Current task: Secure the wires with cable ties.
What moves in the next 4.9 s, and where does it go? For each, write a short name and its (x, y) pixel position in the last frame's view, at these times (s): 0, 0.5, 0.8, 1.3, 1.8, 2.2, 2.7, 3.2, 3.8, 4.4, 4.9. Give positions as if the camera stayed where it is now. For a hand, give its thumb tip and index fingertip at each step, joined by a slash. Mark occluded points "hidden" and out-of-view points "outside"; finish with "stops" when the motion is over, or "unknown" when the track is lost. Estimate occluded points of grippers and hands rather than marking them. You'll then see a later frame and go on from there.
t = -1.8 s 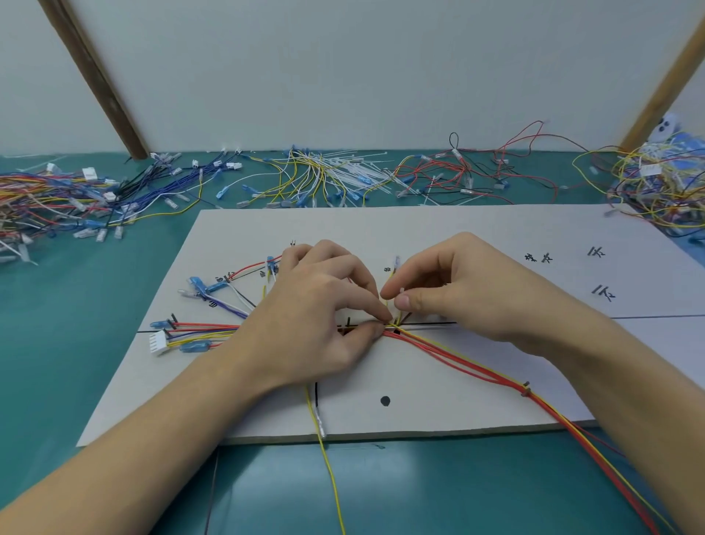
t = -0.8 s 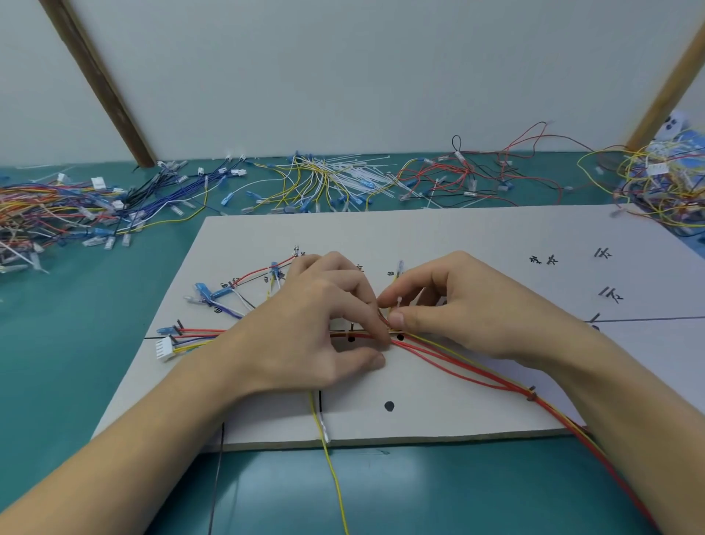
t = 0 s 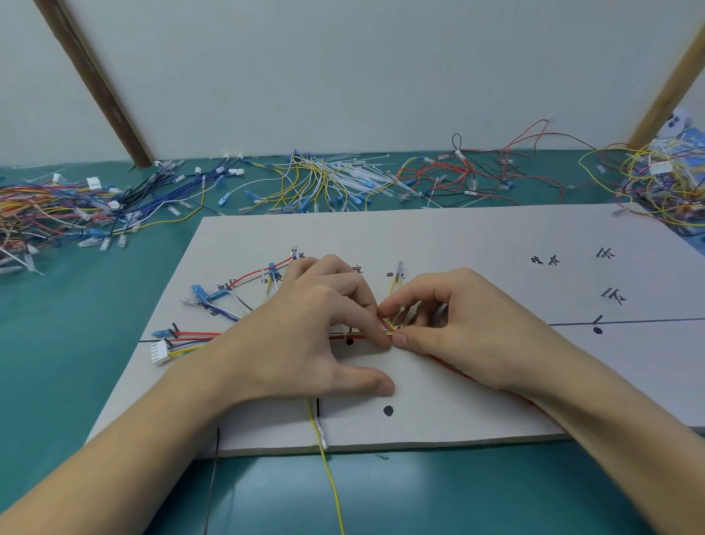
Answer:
white cable tie: (391, 331) (398, 330) (399, 319) (395, 313) (397, 319) stops
multicolored wire harness: (369, 336) (381, 334) stops
left hand: (401, 385)/(394, 348) (414, 351)/(399, 343) (409, 330)/(391, 328) (405, 331)/(391, 313) (410, 335)/(394, 312) (399, 335)/(403, 310) (395, 336)/(402, 311) (394, 336)/(404, 315) (392, 329)/(404, 315) stops
right hand: (393, 335)/(381, 316) (398, 339)/(385, 312) (403, 318)/(388, 310) (402, 308)/(387, 307) (404, 308)/(395, 316) (403, 307)/(389, 304) (402, 308)/(392, 305) (407, 304)/(391, 305) (404, 310)/(390, 309) stops

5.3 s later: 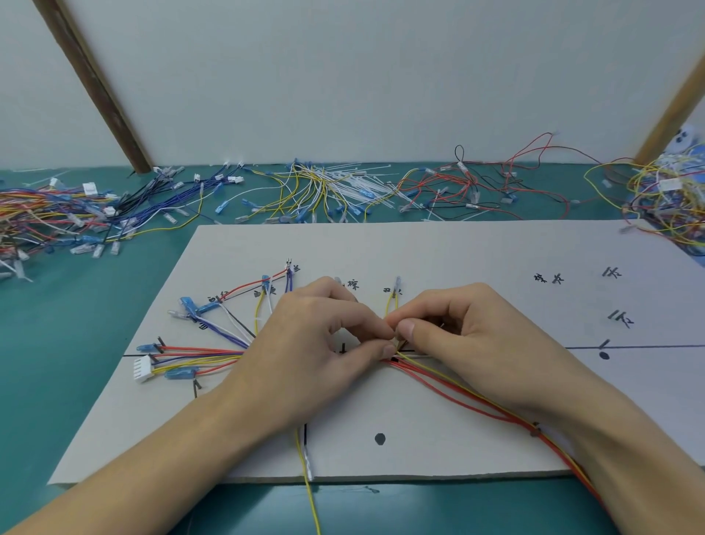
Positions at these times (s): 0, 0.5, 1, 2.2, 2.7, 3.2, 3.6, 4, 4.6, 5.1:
left hand: (389, 346)/(396, 336) (398, 357)/(402, 335) (390, 363)/(405, 343) (395, 363)/(403, 338) stops
right hand: (404, 324)/(385, 329) (400, 321)/(383, 327) (404, 324)/(389, 327) (401, 317)/(394, 322) (398, 320)/(397, 325) (399, 319)/(400, 330) (402, 317)/(396, 326) (399, 317)/(393, 323) (398, 319)/(400, 317) (401, 319)/(398, 323)

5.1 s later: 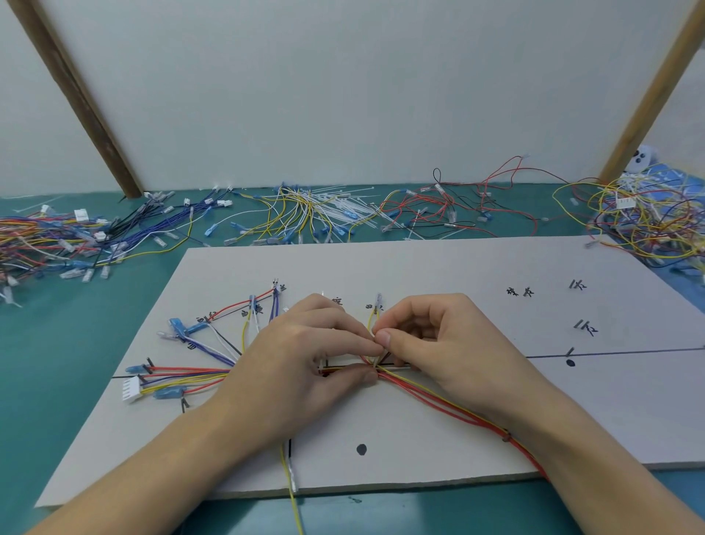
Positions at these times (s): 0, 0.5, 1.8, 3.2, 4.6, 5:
left hand: (375, 371)/(382, 349) (375, 370)/(382, 348) (377, 376)/(378, 346) (376, 350)/(374, 359) stops

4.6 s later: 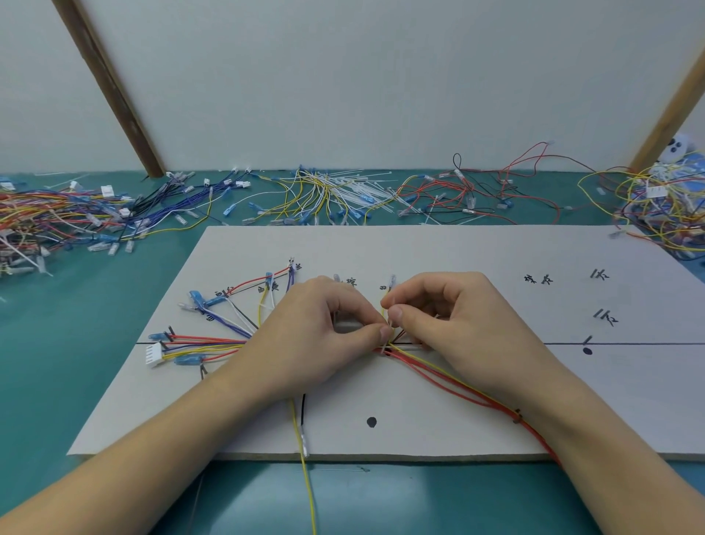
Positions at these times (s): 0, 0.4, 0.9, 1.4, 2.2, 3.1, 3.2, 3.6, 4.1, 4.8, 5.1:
white cable tie: (388, 328) (387, 323) (387, 322) (387, 323) (386, 328) (389, 345) stops
multicolored wire harness: (374, 349) (375, 348) (375, 348) (376, 347) (376, 348) (383, 340) (383, 340) (380, 339) (366, 336) stops
left hand: (386, 330)/(385, 335) (384, 331)/(385, 337) (382, 336)/(385, 339) (382, 344)/(382, 350) (383, 348)/(374, 352) (389, 348)/(382, 351) (388, 348)/(382, 348) (387, 348)/(378, 352) (318, 281)/(324, 275) (158, 353)/(162, 342) (169, 356)/(171, 346)
right hand: (392, 312)/(386, 311) (396, 306)/(386, 308) (391, 307)/(382, 308) (394, 301)/(388, 298) (389, 308)/(392, 323) (474, 295)/(462, 305) (488, 339)/(479, 343) (517, 414)/(503, 409) (532, 436)/(496, 420) (573, 431)/(541, 399) (628, 377)/(601, 350)

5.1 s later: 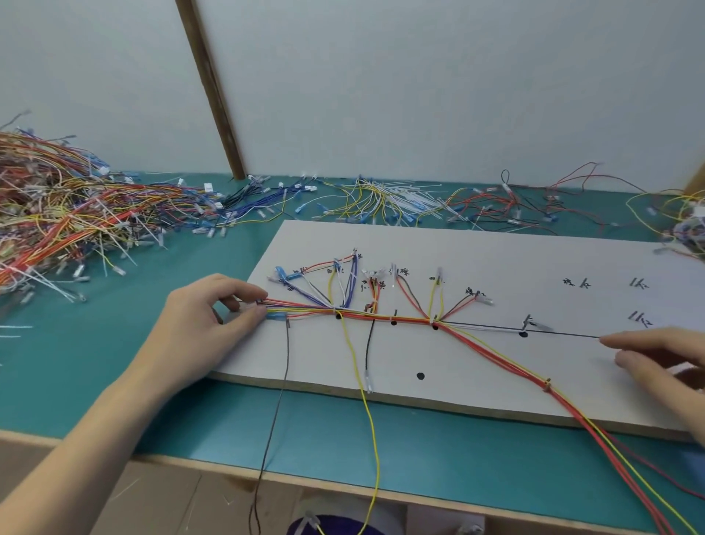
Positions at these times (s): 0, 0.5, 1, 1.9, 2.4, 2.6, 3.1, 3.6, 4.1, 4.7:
yellow and black wire pair: (373, 432) (373, 432) (338, 408) (423, 362) (458, 373) (463, 377) (463, 392) hidden hidden hidden
left hand: (263, 311)/(266, 303) (285, 393)/(310, 379) (332, 376)/(352, 370) (378, 357)/(377, 349) (437, 368)/(436, 367) (433, 370)/(438, 366) (427, 365)/(425, 364) unknown
right hand: (653, 366)/(632, 348) (386, 461)/(397, 422) (345, 427)/(324, 392) (487, 360)/(460, 355) (487, 363)/(464, 360) (505, 356)/(482, 359) (494, 371)/(472, 351) unknown

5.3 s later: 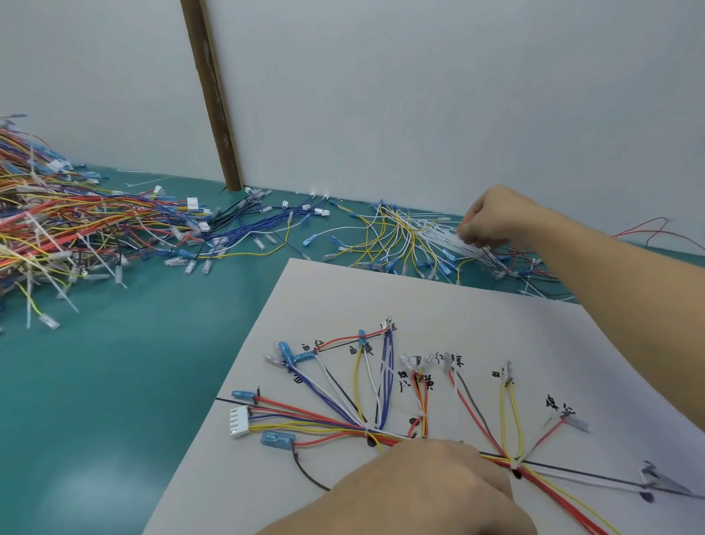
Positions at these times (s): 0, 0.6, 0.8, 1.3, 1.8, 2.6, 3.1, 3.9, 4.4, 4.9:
white cable tie: hidden hidden hidden (555, 447) outside outside outside outside outside outside

